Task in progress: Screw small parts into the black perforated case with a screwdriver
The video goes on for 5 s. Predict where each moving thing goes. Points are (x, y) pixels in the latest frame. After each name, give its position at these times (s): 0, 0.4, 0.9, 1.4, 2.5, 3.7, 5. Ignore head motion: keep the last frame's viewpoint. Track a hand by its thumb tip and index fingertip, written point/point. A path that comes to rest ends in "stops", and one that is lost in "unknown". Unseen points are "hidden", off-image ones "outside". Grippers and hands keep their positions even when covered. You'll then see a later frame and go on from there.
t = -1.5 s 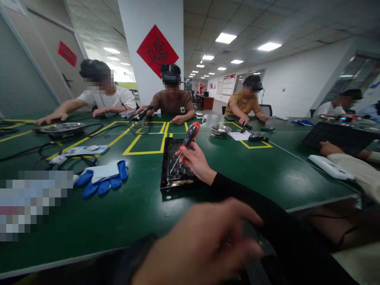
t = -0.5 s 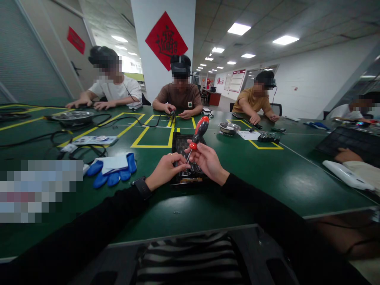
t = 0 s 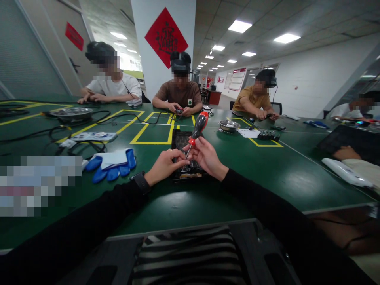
red and black screwdriver: (195, 135) (195, 136) (194, 137) (194, 136) (196, 137) (216, 136) (213, 142)
left hand: (189, 163)/(186, 163) (189, 163)/(187, 163) (189, 162)/(187, 163) (189, 161)/(187, 163) (189, 161)/(188, 162) (167, 141)/(171, 147) (180, 155)/(178, 152)
right hand: (197, 141)/(191, 140) (195, 142)/(192, 140) (196, 142)/(190, 138) (197, 141)/(190, 140) (197, 144)/(189, 138) (207, 135)/(208, 134) (209, 138)/(210, 140)

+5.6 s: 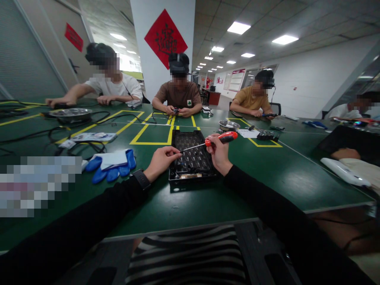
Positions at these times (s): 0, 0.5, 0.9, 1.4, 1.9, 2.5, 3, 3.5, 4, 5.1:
red and black screwdriver: (214, 141) (221, 138) (214, 152) (213, 151) stops
right hand: (210, 137)/(212, 139) (217, 140)/(214, 135) (215, 150)/(207, 144) (192, 156)/(191, 155) (189, 158)/(189, 158) (190, 159)/(188, 156) (190, 160)/(187, 156) (190, 159)/(187, 156) (190, 160)/(187, 157) (199, 171)/(193, 168)

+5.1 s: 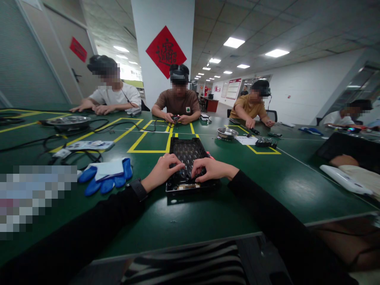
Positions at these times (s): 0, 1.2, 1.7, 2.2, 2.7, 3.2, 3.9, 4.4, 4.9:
red and black screwdriver: (210, 155) hidden (215, 163) (211, 142) (211, 145) (203, 139) stops
left hand: (184, 166)/(182, 168) (184, 165)/(182, 168) (175, 161)/(177, 159) (169, 159)/(169, 147) (183, 139)/(188, 146) (198, 160)/(195, 167) (198, 165)/(192, 171) stops
right hand: (198, 181)/(192, 178) (197, 169)/(194, 169) (210, 160)/(212, 158) (211, 143)/(213, 143) (215, 137)/(213, 142) (201, 141)/(195, 140) (199, 145)/(195, 141) (201, 144)/(195, 143) (203, 144)/(195, 143)

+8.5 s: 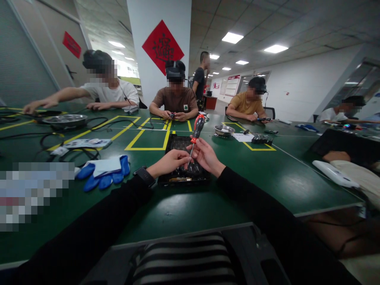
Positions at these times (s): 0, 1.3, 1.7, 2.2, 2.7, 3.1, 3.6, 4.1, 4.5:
red and black screwdriver: (195, 136) (194, 139) (195, 139) (195, 140) (202, 138) (212, 137) (205, 154) hidden hidden
left hand: (192, 159)/(191, 164) (192, 161)/(191, 166) (192, 160)/(192, 165) (192, 161)/(193, 165) (193, 167)/(192, 166) (192, 162)/(192, 162) (192, 165)/(191, 163) (190, 156)/(188, 153) (190, 156)/(190, 154)
right hand: (198, 141)/(192, 137) (195, 143)/(194, 142) (196, 141)/(192, 140) (196, 141)/(192, 139) (203, 136)/(200, 135) (213, 134)/(208, 137) (204, 150)/(209, 159) (190, 157)/(187, 152) (188, 160)/(185, 158)

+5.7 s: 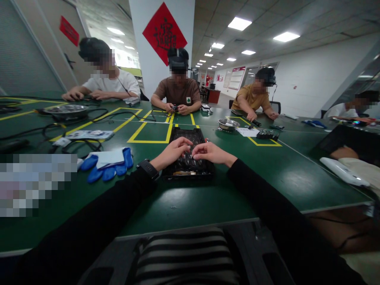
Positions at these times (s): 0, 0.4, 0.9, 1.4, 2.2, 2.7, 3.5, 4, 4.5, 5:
red and black screwdriver: (207, 142) (207, 142) (207, 142) (207, 142) (207, 142) (207, 142) (229, 138) (212, 140) (213, 141) (217, 143)
left hand: (190, 149)/(193, 146) (192, 147)/(193, 148) (192, 148)/(193, 148) (191, 148)/(193, 148) (192, 147)/(193, 148) (192, 147)/(193, 148) (192, 148)/(193, 149) (193, 147)/(193, 149) (193, 148)/(193, 150) (194, 154)/(196, 158)
right hand: (194, 159)/(192, 158) (191, 166)/(189, 167) (191, 168)/(190, 164) (190, 167)/(189, 162) (195, 170)/(191, 169) (204, 142)/(205, 143) (228, 132)/(225, 137) (211, 138)/(212, 136) (213, 137)/(213, 135) (219, 138)/(218, 141)

